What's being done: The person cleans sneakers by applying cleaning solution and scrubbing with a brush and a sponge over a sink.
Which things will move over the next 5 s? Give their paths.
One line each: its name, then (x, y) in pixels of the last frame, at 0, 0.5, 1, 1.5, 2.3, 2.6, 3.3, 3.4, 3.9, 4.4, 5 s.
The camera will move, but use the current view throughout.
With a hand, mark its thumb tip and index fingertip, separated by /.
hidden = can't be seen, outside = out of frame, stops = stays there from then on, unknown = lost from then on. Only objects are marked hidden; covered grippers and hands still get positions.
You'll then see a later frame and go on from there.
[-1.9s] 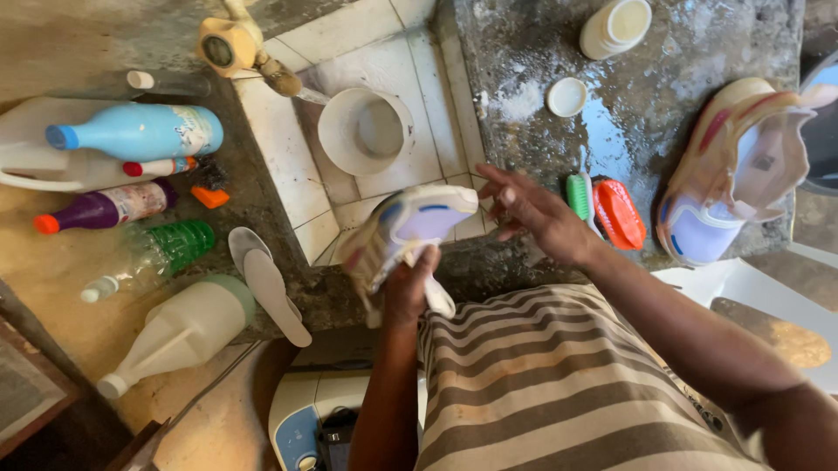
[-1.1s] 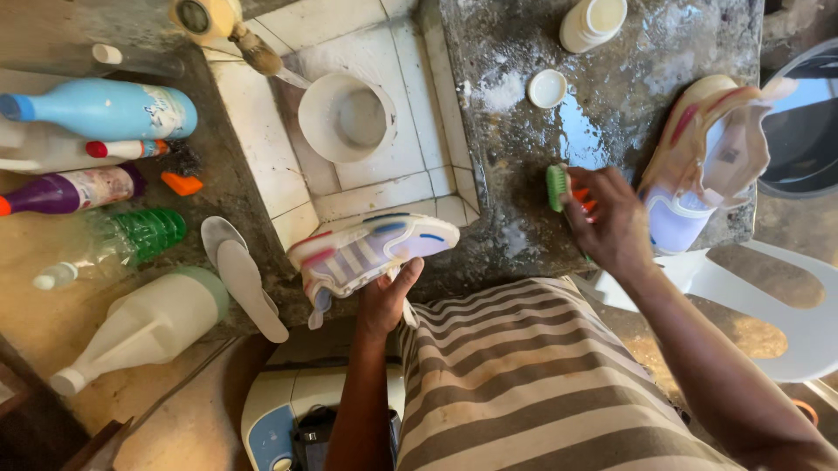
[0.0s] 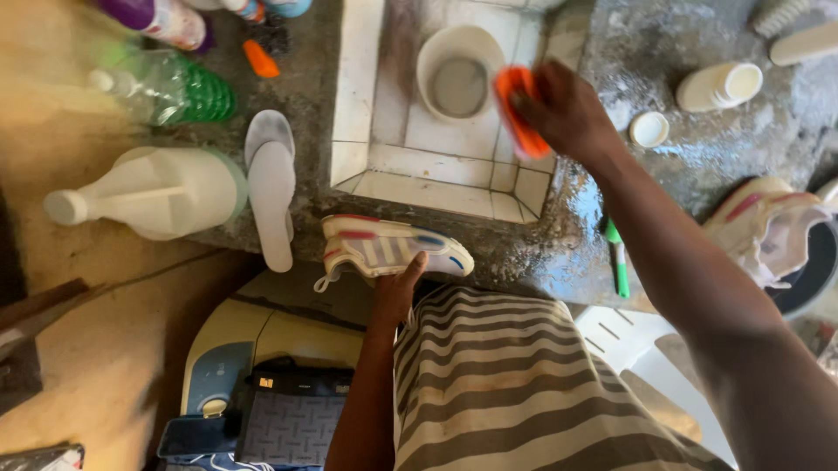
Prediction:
white and lilac sneaker with red and blue accents: (394, 247) (394, 238) (402, 237) (402, 234) (422, 242) (417, 252) (419, 240) (416, 239) (412, 245) stops
orange scrub brush: (520, 111) (469, 96) (444, 70) (472, 199) (450, 171) (426, 223) (437, 142) (438, 131) (456, 183) (442, 150) (463, 183)
round white plastic tub: (460, 73) (451, 59) (441, 45) (456, 33) stops
left hand: (421, 257)/(418, 250) (413, 257)/(410, 234) (423, 255)/(430, 235) (421, 245)/(423, 226) (406, 239)/(420, 252) (416, 245)/(419, 257) (412, 243)/(405, 251) (408, 240)/(402, 249) (399, 239)/(377, 255) (419, 236)/(402, 209) (420, 245)/(409, 215)
right hand: (517, 87)/(536, 82) (473, 92)/(483, 64) (454, 39)/(467, 50) (471, 195)/(481, 197) (457, 198)/(448, 195) (431, 248)/(429, 241) unknown

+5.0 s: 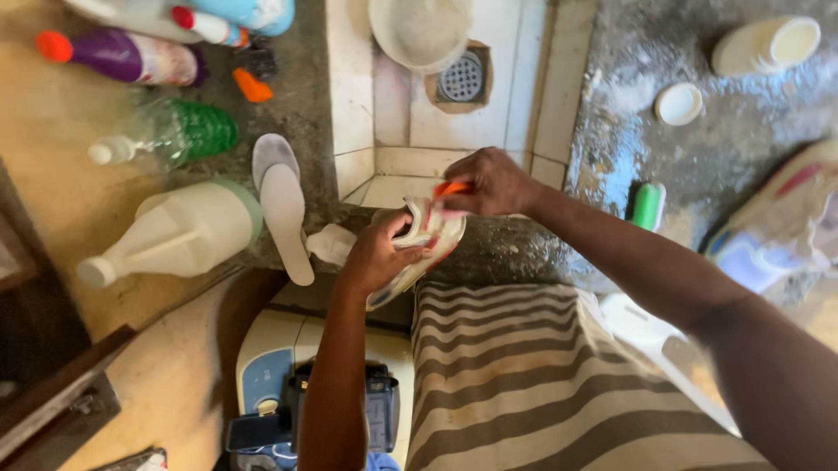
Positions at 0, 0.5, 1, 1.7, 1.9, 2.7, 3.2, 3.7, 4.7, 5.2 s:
white and lilac sneaker with red and blue accents: (416, 245) (400, 242) (393, 249) (421, 242) (421, 238) (416, 238) (425, 236) (451, 187) (449, 174) (460, 215)
orange scrub brush: (453, 194) (434, 212) (420, 223) (480, 202) (460, 69) (452, 196) (520, 156) (478, 265) (442, 255) (578, 201)
left hand: (427, 247)/(413, 217) (414, 217)/(424, 206) (414, 218)/(422, 210) (428, 221)/(439, 210) (431, 216)/(440, 212) (431, 209)/(440, 200) (424, 233)/(438, 222) (454, 204)/(441, 221) (425, 206)/(413, 233) (428, 190)/(437, 190)
right hand: (443, 207)/(450, 194) (439, 238)/(430, 227) (440, 247)/(429, 235) (461, 204)/(459, 192) (461, 81)/(466, 84) (444, 205)/(448, 192) (520, 165)/(515, 167) (494, 277)/(502, 260) (460, 280)/(471, 254) (568, 220)/(576, 200)

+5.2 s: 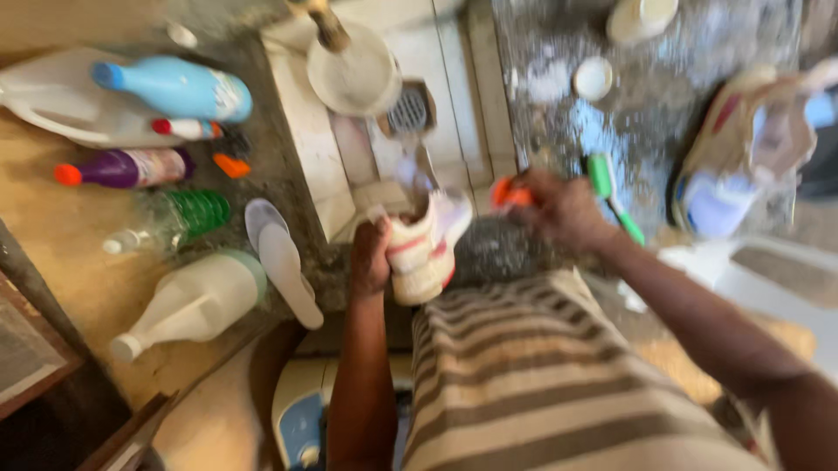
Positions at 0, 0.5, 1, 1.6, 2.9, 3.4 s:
white and lilac sneaker with red and blue accents: (423, 241) (421, 232) (405, 246) (437, 220) (458, 203) (461, 199)
orange scrub brush: (512, 195) (623, 155) (682, 127) stops
left hand: (385, 228)/(399, 227) (394, 229)/(400, 223) (377, 247)/(382, 242) (410, 220)/(410, 215) (432, 193)/(435, 199) (434, 188)/(434, 195)
right hand: (506, 213)/(508, 195) (618, 165)/(638, 146) (571, 85)/(566, 64) (586, 130)/(561, 92) (596, 126)/(583, 78) (586, 130)/(568, 85)

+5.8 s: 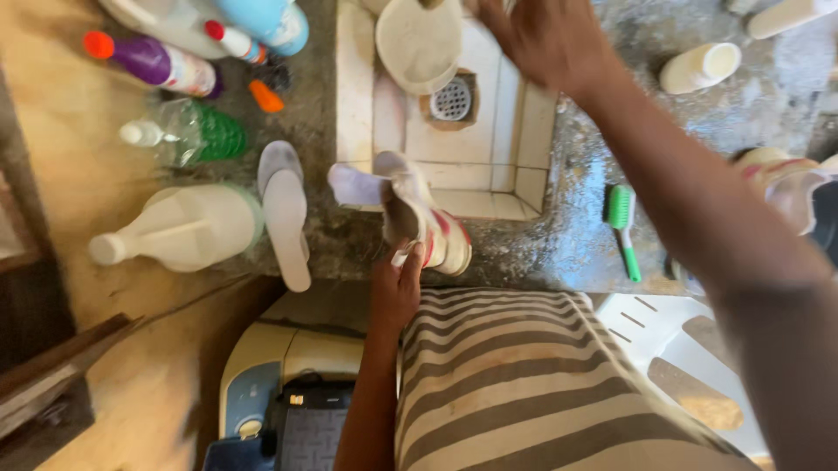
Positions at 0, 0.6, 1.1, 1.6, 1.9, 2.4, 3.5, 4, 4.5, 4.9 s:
white and lilac sneaker with red and blue accents: (416, 217) (440, 203) (401, 220) (348, 261) (383, 231) (405, 236) (396, 247) (392, 249) (383, 250) (384, 248)
orange scrub brush: (748, 165) (748, 165) (695, 145) (393, 39) (418, 59) (536, 217) (509, 215) (508, 215) (436, 225) (436, 225)
left hand: (419, 243)/(422, 250) (478, 248)/(470, 245) (398, 256)/(402, 242) (344, 284)/(348, 265) (424, 249)/(427, 241) (446, 248)/(446, 239) (452, 254)/(443, 247) (449, 260)/(442, 249) (446, 264)/(440, 251) (452, 269)/(446, 260)

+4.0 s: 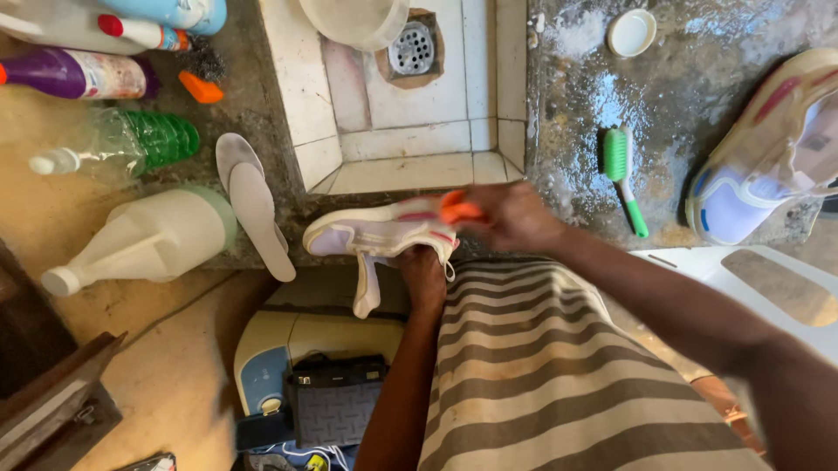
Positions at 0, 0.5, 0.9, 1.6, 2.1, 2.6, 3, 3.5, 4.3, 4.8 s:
white and lilac sneaker with red and blue accents: (381, 233) (371, 235) (375, 232) (379, 234) (394, 228) (383, 237) (392, 219) (444, 210) (481, 182) (494, 157)
orange scrub brush: (462, 209) (391, 223) (391, 222) (413, 220) (492, 210) (462, 208) (556, 181) (585, 197) (619, 175) (665, 143)
left hand: (443, 240)/(434, 229) (439, 244)/(431, 231) (447, 248)/(440, 239) (452, 254)/(448, 244) (459, 249)/(452, 244) (451, 248)/(443, 242) (432, 236)/(432, 226) (412, 211)/(432, 213) (472, 158)/(473, 190) (499, 134)/(470, 163)
right hand: (449, 229)/(451, 202) (414, 237)/(410, 212) (417, 240)/(423, 213) (417, 241)/(423, 211) (473, 223)/(481, 206) (463, 231)/(475, 212) (544, 195)/(559, 183) (550, 201)/(569, 166) (577, 160)/(572, 139) (643, 111)/(647, 48)

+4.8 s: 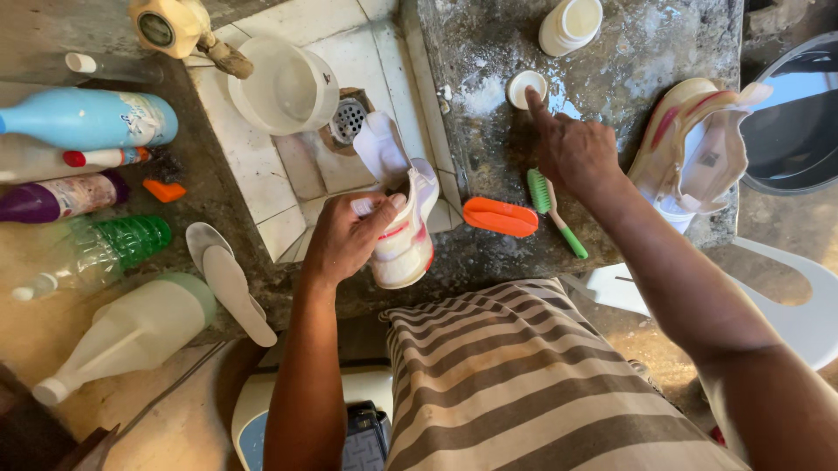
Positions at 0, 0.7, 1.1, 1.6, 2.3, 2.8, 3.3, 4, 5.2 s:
white and lilac sneaker with red and blue accents: (403, 218) (414, 210) (409, 213) (401, 219) (398, 221) (407, 220) (393, 234) (317, 260) (321, 241)
orange scrub brush: (500, 217) (500, 217) (500, 217) (500, 217) (500, 217) (500, 217) (487, 217) (478, 216) (454, 225)
green and white long-handled brush: (554, 212) (554, 212) (554, 212) (554, 212) (554, 212) (554, 212) (554, 212) (554, 212) (244, 152)
left hand: (400, 200)/(386, 225) (408, 186)/(398, 209) (394, 189)/(394, 207) (381, 193)/(385, 206) (377, 198)/(384, 208) (381, 197)/(381, 217) (371, 212)/(376, 224) (309, 297)/(322, 280) (306, 264)/(320, 247)
right hand: (552, 141)/(540, 88) (462, 255)/(415, 237) (458, 247)/(404, 234) (511, 180)/(487, 129) (546, 139)/(532, 78) (452, 252)/(393, 250) (458, 245)/(407, 238) (488, 223)/(495, 193) (386, 145)/(367, 111)

